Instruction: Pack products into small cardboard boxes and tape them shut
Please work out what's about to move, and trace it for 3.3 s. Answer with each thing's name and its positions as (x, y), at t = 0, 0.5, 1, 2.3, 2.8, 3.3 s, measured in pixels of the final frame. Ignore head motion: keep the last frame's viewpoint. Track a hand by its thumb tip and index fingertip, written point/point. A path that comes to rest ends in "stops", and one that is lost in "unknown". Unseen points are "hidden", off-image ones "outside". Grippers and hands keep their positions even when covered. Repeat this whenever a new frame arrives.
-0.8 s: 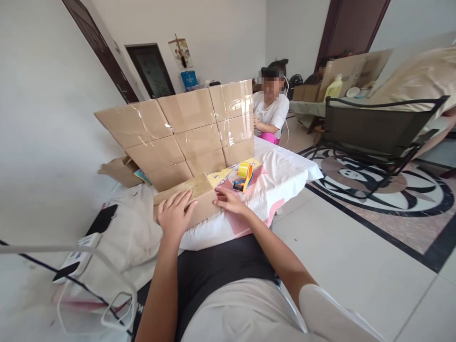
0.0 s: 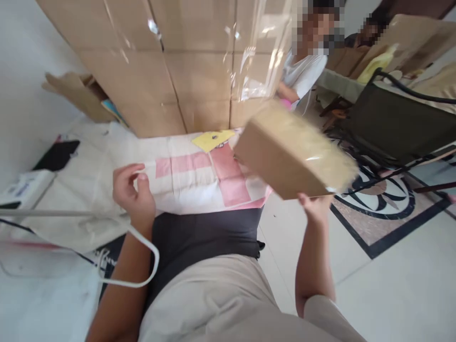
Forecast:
small cardboard box: (294, 152) (282, 105) stops
small cardboard box: (82, 96) (82, 96) (82, 96) (82, 96) (82, 96) (75, 79)
blue product packet: (114, 112) (114, 112) (114, 112) (114, 112) (114, 112) (110, 96)
left hand: (143, 176)/(144, 168) (169, 181)/(173, 182) (175, 185)/(179, 186) (176, 186)/(181, 187) (144, 154)/(151, 151) (106, 99)/(67, 98)
right hand: (294, 192)/(319, 164) (271, 137)/(292, 131) (280, 142)/(287, 140) (281, 143)/(286, 139) (236, 136)/(234, 134) (102, 112)/(114, 103)

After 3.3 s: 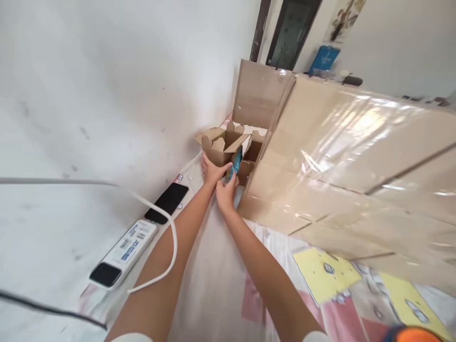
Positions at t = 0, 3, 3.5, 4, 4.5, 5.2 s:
small cardboard box: (219, 147) (270, 316) outside outside outside outside
blue product packet: (234, 165) outside outside hidden hidden hidden
left hand: (229, 165)/(202, 153) (231, 309)/(238, 268) outside/(252, 309) outside/(245, 329) outside outside/(251, 284)
right hand: (221, 181)/(233, 171) outside outside outside outside outside

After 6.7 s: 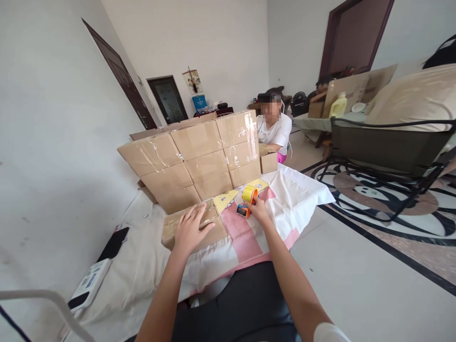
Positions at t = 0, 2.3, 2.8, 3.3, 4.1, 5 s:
orange and blue tape dispenser: (248, 200) (326, 302) (283, 233) (262, 198) stops
left hand: (212, 222)/(207, 205) (239, 288)/(242, 291) (222, 272)/(229, 276) (218, 276)/(224, 275) (193, 230)/(193, 222) (225, 261)/(232, 253)
right hand: (245, 198)/(247, 200) (366, 276)/(343, 300) unknown

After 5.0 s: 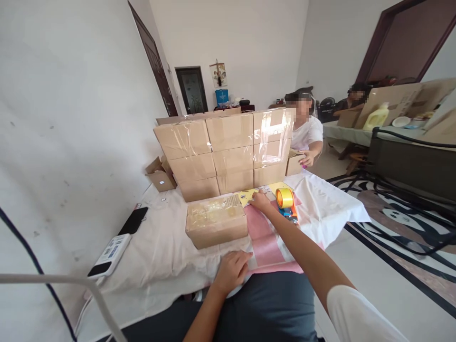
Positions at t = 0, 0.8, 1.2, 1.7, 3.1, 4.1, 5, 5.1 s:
small white label sticker: hidden hidden (261, 185) (274, 189) (264, 198) hidden hidden hidden
left hand: (244, 263)/(253, 256) (245, 261)/(253, 259) (246, 263)/(253, 261) (244, 262)/(251, 263) (249, 187)/(252, 188) (192, 206)/(185, 205) (193, 219)/(196, 213) (192, 219)/(196, 213)
right hand: (250, 202)/(253, 199) (263, 188)/(265, 187) (262, 184)/(260, 189) (274, 188)/(272, 192) (264, 200)/(263, 192) (246, 216)/(242, 215) (242, 222)/(235, 211) (243, 222)/(235, 212)

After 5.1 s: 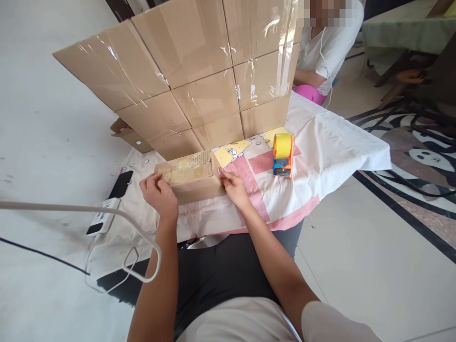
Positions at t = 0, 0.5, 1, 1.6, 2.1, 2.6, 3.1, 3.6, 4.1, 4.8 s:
small cardboard box: (190, 178) (192, 177) (192, 180) (300, 202) (302, 103) (302, 103) hidden hidden hidden hidden
left hand: (160, 184)/(164, 176) (161, 181)/(165, 174) (160, 181)/(166, 175) (193, 196)/(193, 186) (194, 197)/(199, 191) (180, 202)/(187, 193) (155, 213)/(154, 197) (120, 187)/(111, 179) (134, 142)/(126, 146) (142, 148)/(133, 145)
right hand: (225, 181)/(216, 170) (227, 179)/(217, 172) (219, 192)/(223, 160) (315, 236)/(367, 200) (308, 146)/(331, 137) (307, 148)/(309, 148) (162, 166)/(157, 159) (148, 147)/(156, 136) (155, 139)/(164, 128) (154, 137)/(157, 135)

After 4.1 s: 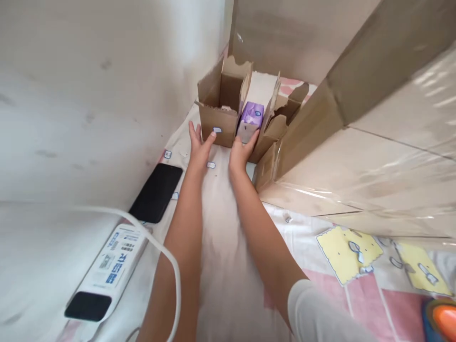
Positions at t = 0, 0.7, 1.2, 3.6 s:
small cardboard box: (222, 106) (217, 100) (217, 98) hidden
purple tissue pack: (250, 121) (252, 116) (252, 114) outside
left hand: (214, 130)/(190, 118) (219, 147)/(204, 128) (214, 144)/(198, 127) (105, 323)/(143, 266)
right hand: (239, 137)/(260, 128) (240, 134)/(244, 131) (239, 138)/(239, 129) outside/(348, 321)

